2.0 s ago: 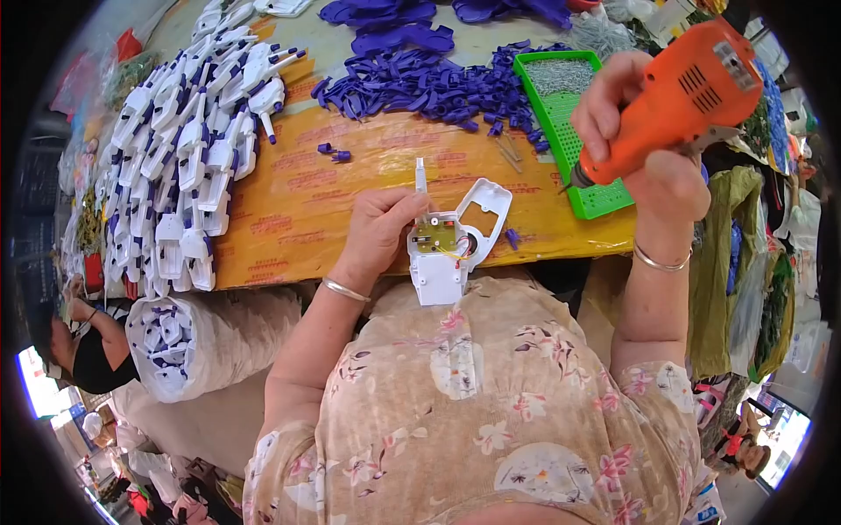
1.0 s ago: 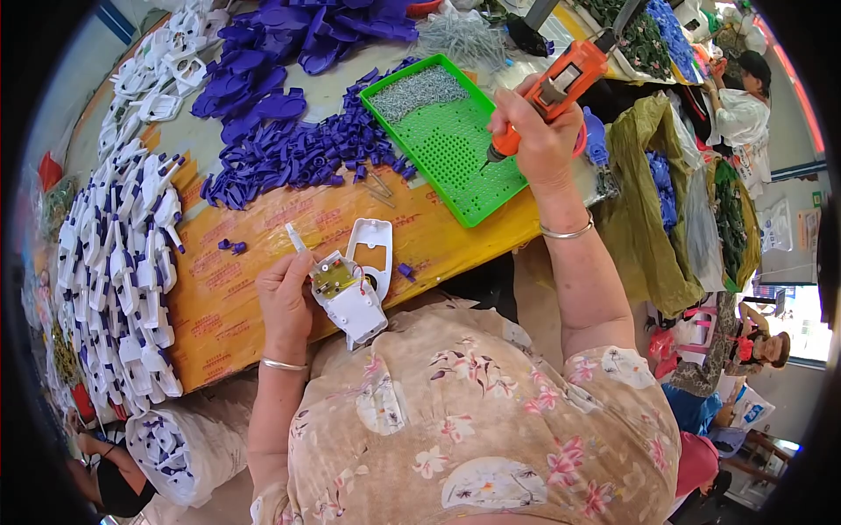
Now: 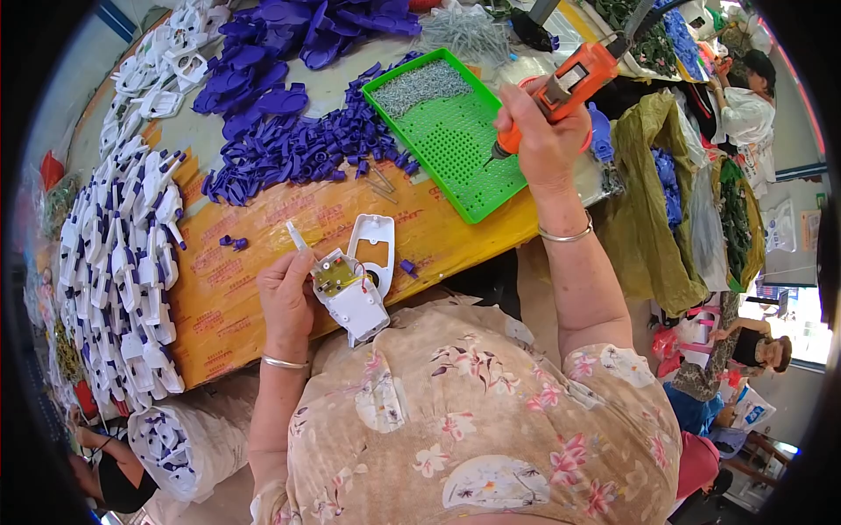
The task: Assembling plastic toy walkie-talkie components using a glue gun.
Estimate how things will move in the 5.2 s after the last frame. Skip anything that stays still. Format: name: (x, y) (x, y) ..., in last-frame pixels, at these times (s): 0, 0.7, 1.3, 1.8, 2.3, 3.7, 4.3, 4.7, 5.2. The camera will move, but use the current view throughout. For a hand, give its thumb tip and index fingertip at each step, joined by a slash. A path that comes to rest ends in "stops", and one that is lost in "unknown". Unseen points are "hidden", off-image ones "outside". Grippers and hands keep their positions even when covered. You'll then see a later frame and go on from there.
orange electric screwdriver: (560, 94) (506, 158) (338, 202) (340, 202) (317, 230) (315, 26) stops
white walkie-talkie back shell with circuit board: (346, 291) (358, 292) (355, 295) (355, 296) (360, 303) (289, 279) (296, 290) (302, 277) (292, 256)
white walkie-talkie front shell with speaker: (372, 253) (372, 253) (372, 253) (372, 253) hidden (364, 310) (308, 259) (323, 258) (329, 302)
left hand: (305, 253)/(319, 259) (316, 250)/(329, 260) (322, 247)/(335, 249) (322, 247)/(337, 248) (325, 247)/(337, 252) (296, 298)/(297, 267) (308, 292)/(300, 256) (311, 289)/(299, 251) (282, 263)/(291, 241)
right hand: (506, 90)/(518, 97) (419, 191)/(443, 151) (287, 286)/(302, 206) (286, 280)/(303, 204) (274, 295)/(280, 241) (385, 281)/(372, 279) (320, 296)/(306, 227) (334, 291)/(319, 227) (349, 179)/(350, 169)

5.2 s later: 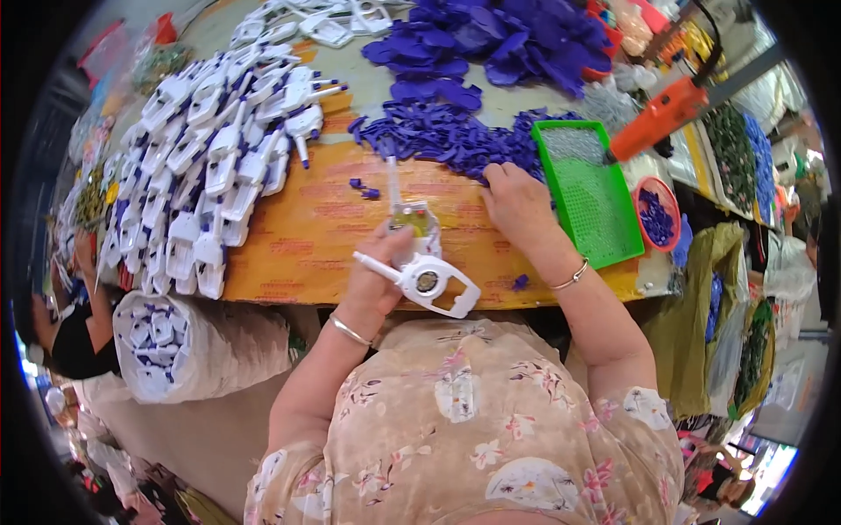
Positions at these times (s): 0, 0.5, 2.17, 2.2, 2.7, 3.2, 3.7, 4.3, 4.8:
white walkie-talkie back shell with circuit board: (415, 228) (426, 239) (420, 239) (421, 245) (434, 246) (428, 239) (436, 244) (434, 247) (426, 257)
white walkie-talkie front shell with speaker: (434, 283) (440, 290) (460, 268) (464, 262) (473, 240) (450, 285) (444, 307) (473, 235) (444, 244)
purple plastic knob: hidden (452, 218) (428, 200) (427, 200) (432, 201) (436, 201) (451, 210) (437, 203) (418, 201)
left hand: (406, 230)/(418, 216) (427, 238)/(436, 223) (424, 229)/(426, 218) (424, 229)/(426, 218) (445, 243)/(440, 219) (431, 239)/(436, 221) (452, 244)/(453, 233) (446, 235)/(444, 222) (435, 236)/(439, 219)
right hand: (490, 189)/(495, 182) (468, 217)/(461, 206) (456, 301)/(468, 232) (458, 297)/(467, 231) (468, 277)/(463, 222) (467, 315)/(450, 260) (467, 321)/(447, 278) (459, 270)/(469, 221) (435, 285)/(462, 215)

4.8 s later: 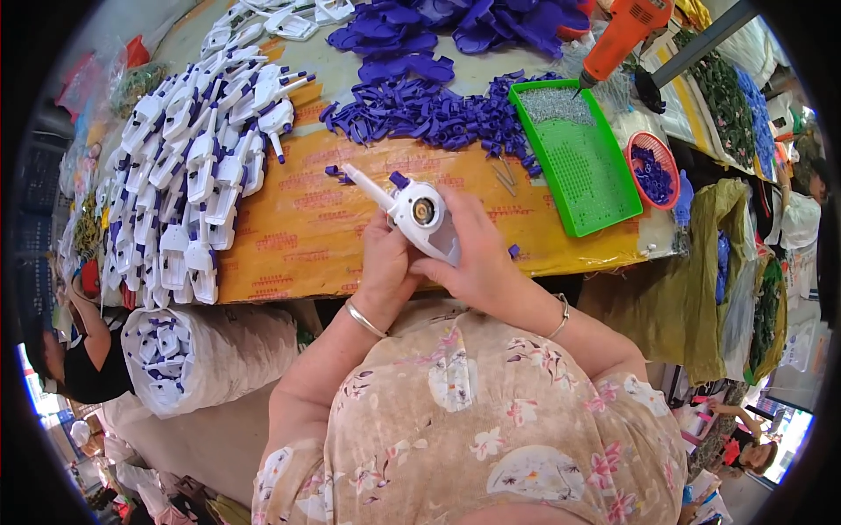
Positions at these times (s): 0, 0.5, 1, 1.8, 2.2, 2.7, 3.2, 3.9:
white walkie-talkie back shell with circuit board: (413, 236) (417, 239) (423, 232) (474, 182) (460, 189) (443, 192) (420, 189) (419, 195)
white walkie-talkie front shell with speaker: (426, 220) (430, 228) (434, 222) (496, 182) (482, 187) (468, 185) (440, 180) (436, 186)
purple plastic knob: (398, 180) (399, 188) (409, 185) hidden hidden hidden (418, 138) (414, 145)
purple plastic side button: hidden hidden hidden (406, 140) (397, 239) (407, 229) (407, 209) (397, 185)
left hand: (419, 213)/(422, 195) (413, 221)/(417, 199) (413, 232)/(425, 199) (400, 144)/(406, 132) (398, 245)/(399, 237) (393, 224)/(394, 210) (396, 198)/(394, 175) (405, 193)/(395, 178)
right hand: (423, 265)/(442, 189) (431, 268)/(453, 191) (439, 259)/(459, 188) (473, 212)/(512, 156) (465, 220)/(499, 163) (453, 225)/(470, 157) (432, 222)/(440, 155) (428, 227)/(442, 161)

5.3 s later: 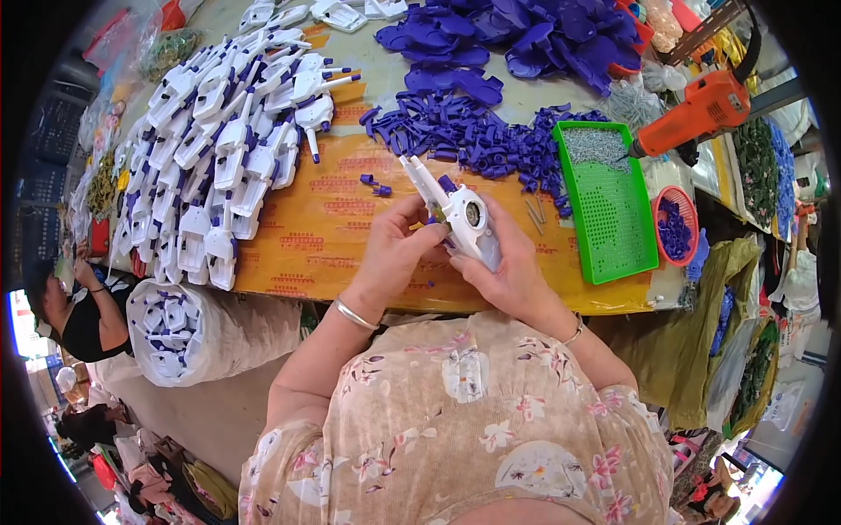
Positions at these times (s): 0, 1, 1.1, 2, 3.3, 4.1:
white walkie-talkie back shell with circuit board: (451, 231) (456, 242) (456, 241) (456, 237) (463, 246) (456, 243)
purple plastic knob: (447, 184) (447, 191) (447, 192) (448, 190) (437, 196) (436, 201)
purple plastic side button: (434, 223) (442, 244) (442, 245) (443, 244) (437, 244) (429, 243)
left hand: (444, 225)/(447, 201) (439, 221)/(448, 207) (439, 220)/(448, 206) (441, 220)/(448, 207) (439, 254)/(440, 196) (453, 253)/(450, 208)

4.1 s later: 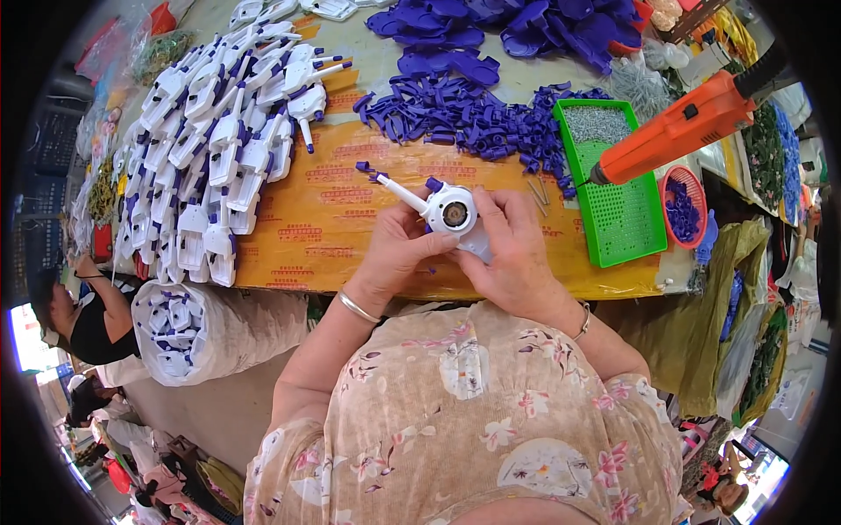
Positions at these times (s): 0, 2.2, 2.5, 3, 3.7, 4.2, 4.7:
white walkie-talkie back shell with circuit board: (456, 228) (424, 214) (430, 192) (408, 196) (415, 202) (416, 207) (427, 194)
white walkie-talkie front shell with speaker: (459, 218) (426, 195) (427, 214) (403, 215) (418, 186) (422, 196) (428, 188)
purple plastic knob: (434, 185) (368, 168) (364, 197) (339, 194) (374, 151) (390, 150) hidden
purple plastic side button: (428, 228) hidden hidden hidden hidden hidden (388, 189)
left hand: (453, 238)/(449, 192) (401, 195)/(402, 183) (409, 229)/(387, 186) (386, 232)/(366, 180) (396, 169)/(402, 167) (407, 171)/(411, 171) (428, 216)/(422, 184)
right hand: (466, 250)/(479, 191) (468, 209)/(459, 195) (466, 241)/(462, 208) (449, 239)/(453, 220) (458, 195)/(442, 204) (445, 216)/(439, 220) (444, 237)/(451, 213)

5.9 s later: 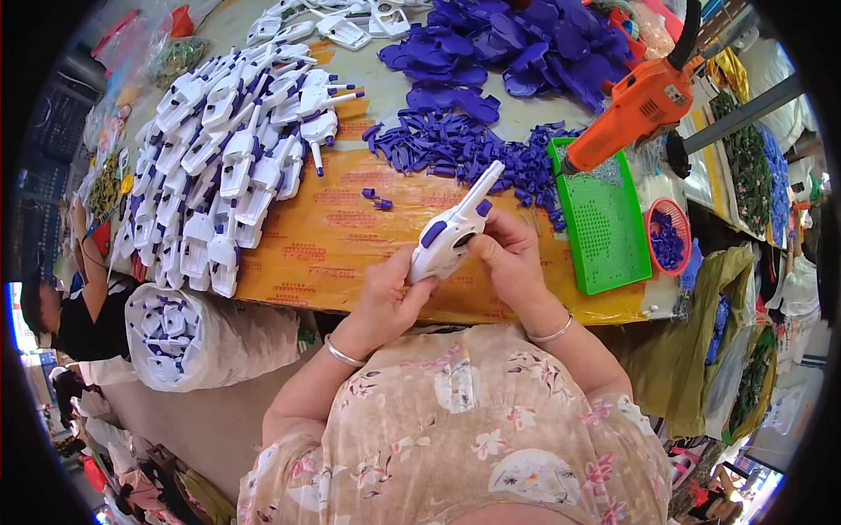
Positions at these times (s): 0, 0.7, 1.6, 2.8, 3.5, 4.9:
white walkie-talkie back shell with circuit board: (439, 236) (447, 241) (438, 265) (389, 298) (428, 294) (456, 304)
white walkie-talkie front shell with speaker: (451, 247) (453, 255) (433, 277) (394, 294) (433, 292) (459, 304)
purple plastic knob: (484, 207) (484, 230) (435, 247) (393, 246) (446, 244) (479, 264)
purple plastic side button: (432, 234) (428, 246) (404, 271) (364, 280) hidden hidden
left hand: (434, 282)/(432, 258) (429, 276)/(433, 245) (414, 238)/(417, 225) (370, 227)/(378, 230) (435, 218)/(440, 220) (470, 244)/(476, 240)
right hand: (471, 241)/(465, 216) (465, 264)/(468, 239) (443, 283)/(439, 258) (471, 214)/(471, 206) (651, 217)/(647, 206) (491, 219)/(478, 214)

